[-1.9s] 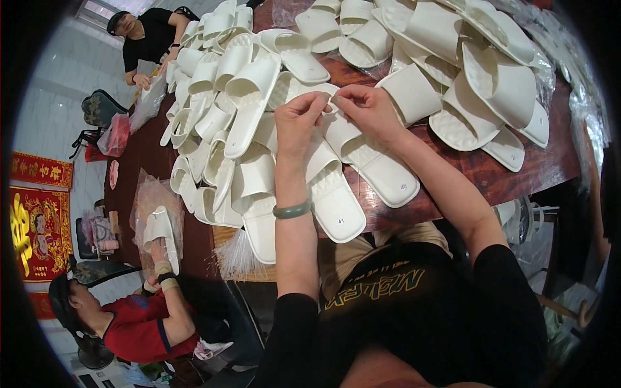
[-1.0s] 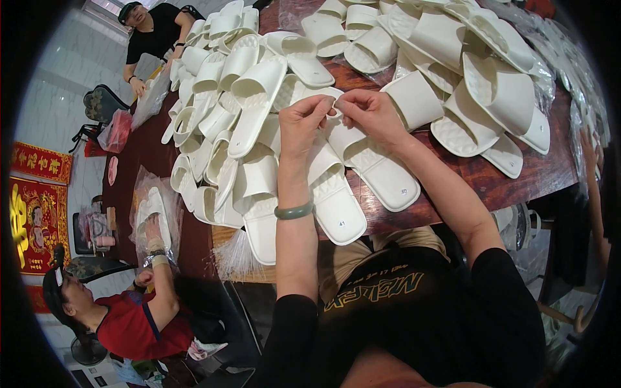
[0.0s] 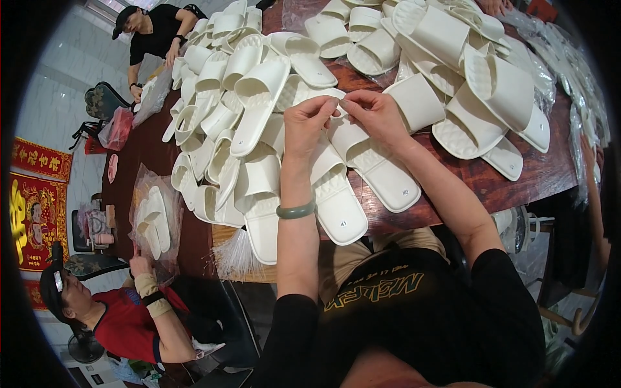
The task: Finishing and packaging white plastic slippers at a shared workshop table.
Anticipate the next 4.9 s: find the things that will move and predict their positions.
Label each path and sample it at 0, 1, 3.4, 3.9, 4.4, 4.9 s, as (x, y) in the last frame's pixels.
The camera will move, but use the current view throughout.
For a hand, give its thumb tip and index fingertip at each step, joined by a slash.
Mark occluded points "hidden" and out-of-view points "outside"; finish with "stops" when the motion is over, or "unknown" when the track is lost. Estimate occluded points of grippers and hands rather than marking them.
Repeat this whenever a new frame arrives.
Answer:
left hand: (334, 102)/(337, 99) (331, 99)/(333, 95) (332, 100)/(334, 96) (335, 103)/(336, 97) (325, 98)/(327, 94) (270, 92)/(275, 88)
right hand: (344, 102)/(341, 104) (343, 104)/(340, 103) (345, 102)/(344, 103) (345, 103)/(342, 104) (346, 100)/(347, 100) (327, 173)/(317, 167)

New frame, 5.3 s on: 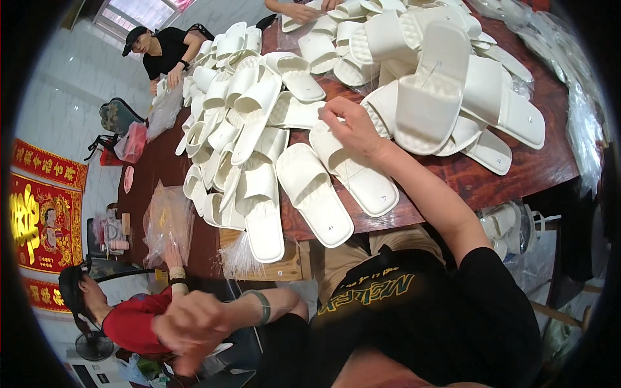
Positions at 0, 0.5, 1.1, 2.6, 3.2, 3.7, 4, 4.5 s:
white plastic slipper: (313, 193) (311, 190) (207, 220) hidden hidden hidden hidden hidden
white plastic slipper: (354, 169) (354, 169) (237, 192) hidden hidden hidden hidden hidden
white plastic slipper: hidden hidden hidden (399, 166) (341, 182) (312, 206) stops
white plastic slipper: hidden hidden hidden (366, 95) (352, 112) (356, 163) stops
left hand: (189, 342)/(190, 324) (337, 163)/(329, 178) (210, 183)/(210, 202) (402, 135)/(368, 139) (359, 174)/(360, 172) (341, 224)/(343, 201) (351, 230)/(347, 204) (348, 251)/(364, 258)
right hand: (322, 115)/(323, 117) (336, 97)/(334, 111) (327, 117)/(330, 130) (377, 230)/(372, 225) (389, 128)/(371, 92) (370, 217)/(363, 200) (360, 218)/(354, 215) (331, 205)/(340, 201)

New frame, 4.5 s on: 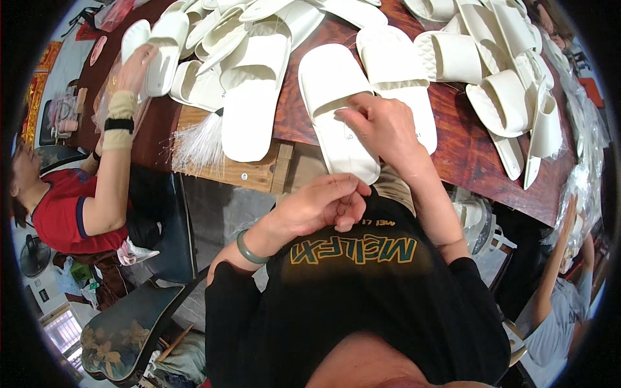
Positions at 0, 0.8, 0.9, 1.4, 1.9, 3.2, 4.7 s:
thin clear plastic fastener: hidden (367, 131) (367, 130) (368, 133) (345, 47) (375, 40) (373, 39)
left hand: (354, 179)/(366, 194) (354, 101)/(374, 103) (354, 101)/(374, 104) (348, 121)/(359, 117) (349, 51)/(339, 47) (375, 30)/(376, 36) (372, 29)/(376, 38)
right hand: (346, 115)/(356, 115) (371, 141)/(380, 136) (370, 141)/(378, 136) (374, 141)/(376, 138) (375, 138)/(377, 143) (415, 155)/(409, 134) (400, 101)/(400, 92)

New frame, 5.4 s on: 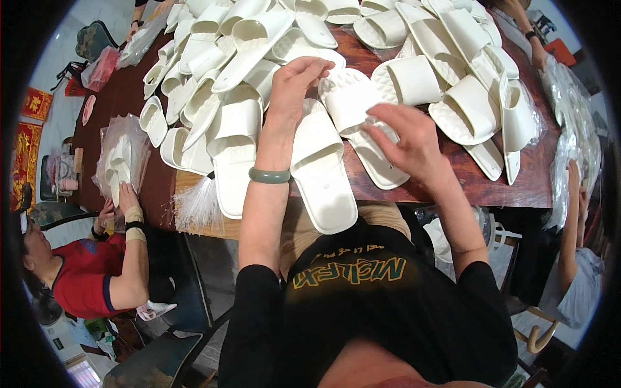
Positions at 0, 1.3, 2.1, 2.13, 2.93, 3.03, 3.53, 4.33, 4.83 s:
left hand: (322, 62)/(330, 62) (319, 63)/(326, 67) (325, 68)/(332, 68) (324, 68)/(332, 67) (332, 72)/(341, 79) (333, 72)/(340, 79) stops
right hand: (371, 123)/(372, 108) (341, 69)/(342, 66) (345, 69)/(345, 69) (345, 69)/(345, 70) (342, 75)/(343, 73) stops

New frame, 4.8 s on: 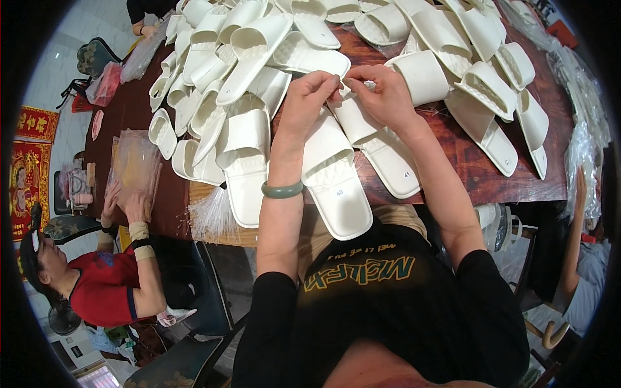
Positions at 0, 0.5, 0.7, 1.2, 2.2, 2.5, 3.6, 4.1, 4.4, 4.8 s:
white plastic slipper: (332, 173) (332, 173) (332, 173) (332, 173) (332, 173) (332, 173) (169, 172) (178, 108) hidden hidden
white plastic slipper: (375, 140) (375, 140) (375, 140) (375, 140) (375, 140) (375, 140) (207, 143) hidden hidden hidden
left hand: (338, 79)/(343, 87) (338, 80)/(343, 86) (338, 81)/(343, 87) (340, 81)/(344, 89) (176, 123)/(185, 139) (313, 335)/(327, 322) (157, 139)/(162, 151) (194, 89)/(196, 90) (159, 89)/(164, 90) (196, 179)/(206, 162)
right hand: (351, 79)/(351, 78) (351, 81)/(351, 80) (353, 81)/(351, 77) (352, 81)/(351, 79) (364, 64)/(361, 65) (369, 61)/(363, 63) (357, 73)/(350, 76) (339, 95)/(338, 98) (324, 98)/(324, 97) (480, 106)/(487, 92)

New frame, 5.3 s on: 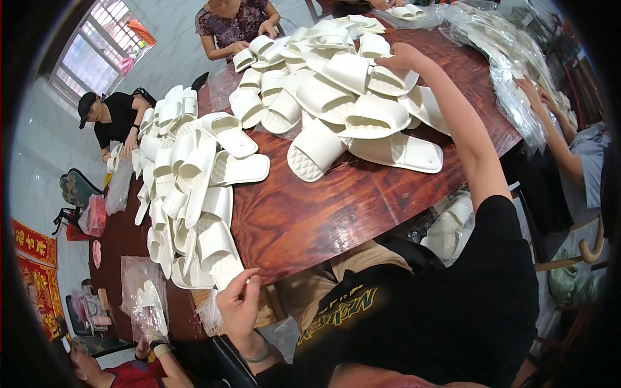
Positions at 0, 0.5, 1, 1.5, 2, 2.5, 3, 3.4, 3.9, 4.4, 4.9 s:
white plastic slipper: (393, 77) (354, 26) (263, 225) (278, 260) (276, 247) (252, 253) stops
white plastic slipper: (374, 117) (374, 117) (374, 117) (298, 189) (304, 194) (282, 199) stops
thin clear plastic fastener: hidden hidden hidden hidden hidden hidden hidden (294, 271) (288, 257) stops
left hand: (255, 278)/(255, 271) (311, 242)/(315, 239) (269, 236)/(266, 219) (275, 264)/(274, 248) (258, 238)/(258, 231) (238, 270)/(244, 232) (290, 270)/(308, 261) (285, 269)/(298, 266) (273, 240)/(283, 227) stops
right hand: (379, 62)/(396, 51) outside/(352, 3) (276, 229)/(270, 223) (311, 209)/(297, 181) (304, 171)/(303, 167) (282, 261)/(269, 247) (288, 240)/(293, 238) (284, 244)/(294, 240) (316, 261)/(295, 264) (309, 259)/(291, 257) (307, 255)/(290, 252)

